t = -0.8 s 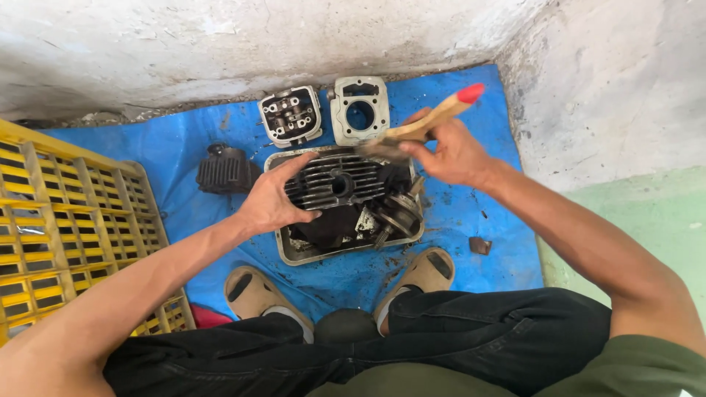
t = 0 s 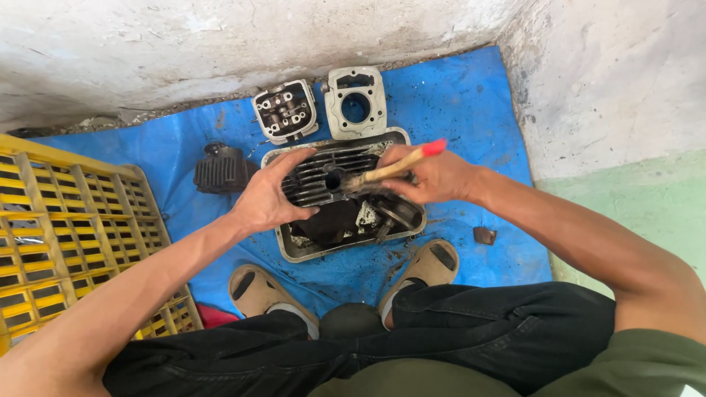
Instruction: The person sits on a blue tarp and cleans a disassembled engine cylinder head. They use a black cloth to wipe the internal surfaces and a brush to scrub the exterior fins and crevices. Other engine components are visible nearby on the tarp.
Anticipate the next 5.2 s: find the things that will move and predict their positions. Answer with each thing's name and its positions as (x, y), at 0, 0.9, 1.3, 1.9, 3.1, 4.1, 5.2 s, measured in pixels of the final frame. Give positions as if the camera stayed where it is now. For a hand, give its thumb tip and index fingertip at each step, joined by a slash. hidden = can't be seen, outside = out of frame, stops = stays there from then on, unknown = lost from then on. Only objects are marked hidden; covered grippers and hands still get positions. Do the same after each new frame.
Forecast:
wooden brush with red tip: (392, 170) (418, 125) (430, 134) (412, 167) (420, 152) (426, 125) (387, 132)
right hand: (390, 187)/(375, 177) (406, 154)/(394, 138) (410, 153)/(405, 142) (398, 183)/(395, 172) (403, 165)/(402, 150) (418, 134)/(418, 122) (394, 142)/(399, 132)

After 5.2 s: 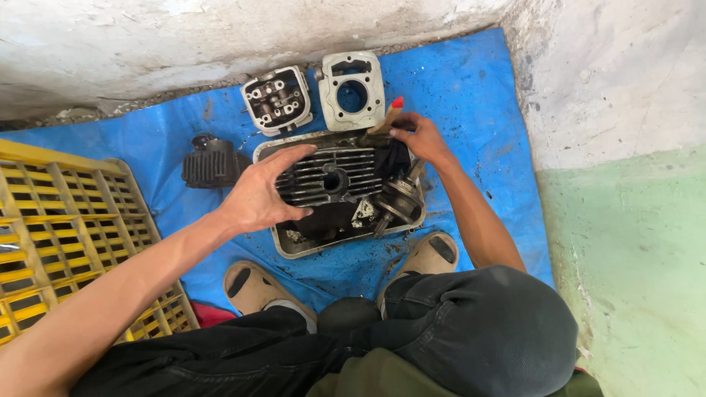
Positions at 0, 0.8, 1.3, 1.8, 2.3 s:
right hand: (392, 134)/(397, 123) (389, 152)/(393, 133) (381, 161)/(383, 162) (401, 171)/(401, 165) (355, 200)/(341, 189)

